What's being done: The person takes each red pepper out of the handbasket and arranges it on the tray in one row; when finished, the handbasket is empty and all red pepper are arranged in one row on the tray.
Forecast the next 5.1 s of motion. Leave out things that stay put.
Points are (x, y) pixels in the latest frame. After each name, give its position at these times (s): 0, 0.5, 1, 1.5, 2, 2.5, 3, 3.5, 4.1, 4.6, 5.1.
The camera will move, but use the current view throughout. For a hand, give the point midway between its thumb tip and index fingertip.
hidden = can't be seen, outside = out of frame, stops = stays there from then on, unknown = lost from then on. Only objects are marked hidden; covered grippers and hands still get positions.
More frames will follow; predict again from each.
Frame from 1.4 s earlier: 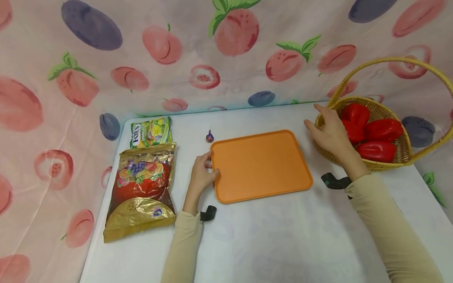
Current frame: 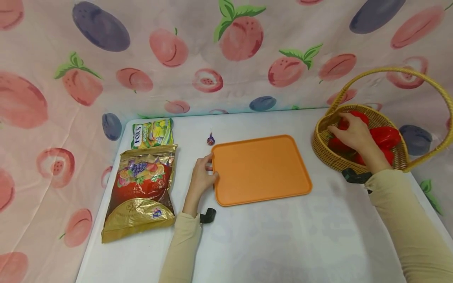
red bell pepper: (341, 142) (342, 141) (341, 140) (342, 139) (341, 139) (343, 134) (343, 129) (340, 125) (318, 120) (285, 127) (269, 131)
right hand: (334, 120) (337, 128) (337, 135) (340, 135) (342, 132) (347, 127) (348, 122) (345, 117) (324, 114) (290, 121) (273, 126)

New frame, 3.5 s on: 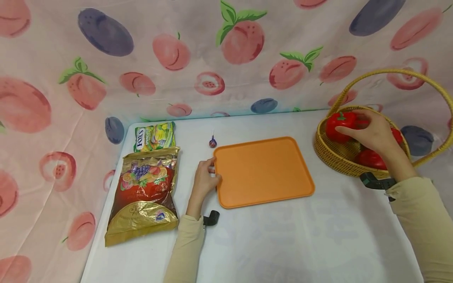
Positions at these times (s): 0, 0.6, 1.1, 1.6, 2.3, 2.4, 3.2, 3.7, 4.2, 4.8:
red bell pepper: (341, 127) (320, 121) (288, 128) (271, 133) (269, 134) (269, 133) (264, 137) (262, 139) (260, 141) (259, 141)
right hand: (346, 119) (326, 115) (292, 123) (275, 127) (272, 128) (272, 128) (268, 131) (265, 134) (264, 135) (262, 136)

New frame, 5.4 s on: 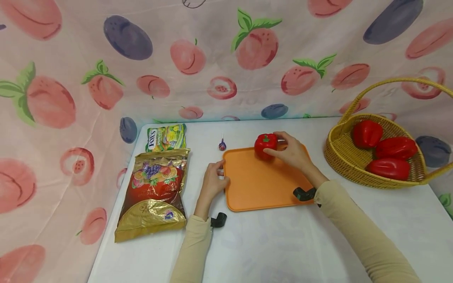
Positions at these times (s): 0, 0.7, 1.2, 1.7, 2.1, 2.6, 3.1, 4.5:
red bell pepper: (266, 146) (261, 148) (258, 149) (255, 149) (253, 150) (251, 151) (249, 151) (242, 153)
right hand: (270, 141) (265, 143) (262, 143) (259, 144) (257, 145) unknown

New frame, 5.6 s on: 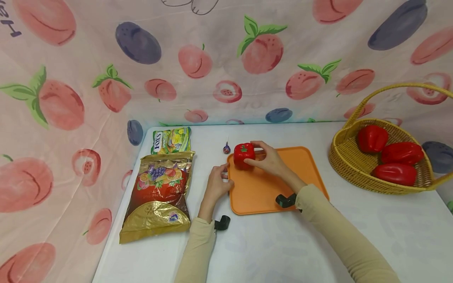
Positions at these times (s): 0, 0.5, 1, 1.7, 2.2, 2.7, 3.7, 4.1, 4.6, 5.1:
right hand: (248, 151) (246, 152) (245, 153) (245, 155) (245, 157) (249, 157) (250, 157) (252, 158) stops

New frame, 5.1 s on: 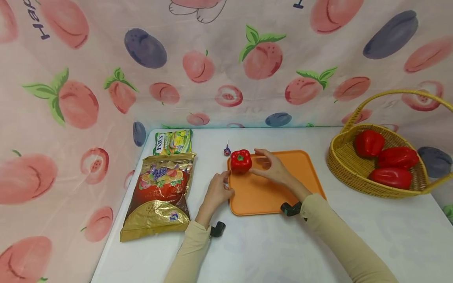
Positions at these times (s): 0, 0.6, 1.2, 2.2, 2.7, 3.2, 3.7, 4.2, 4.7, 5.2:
right hand: (253, 160) (257, 159) (260, 159) (264, 158) unknown

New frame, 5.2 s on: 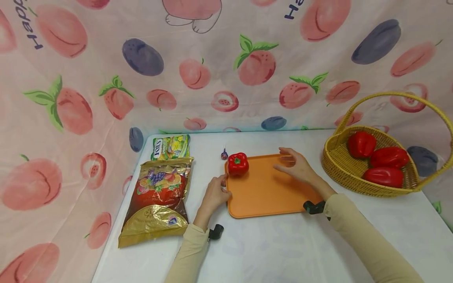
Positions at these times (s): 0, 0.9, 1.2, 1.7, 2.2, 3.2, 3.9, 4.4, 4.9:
right hand: (277, 157) (282, 155) (284, 155) (288, 154) (288, 152) (294, 149) (299, 144) (304, 141) (315, 138)

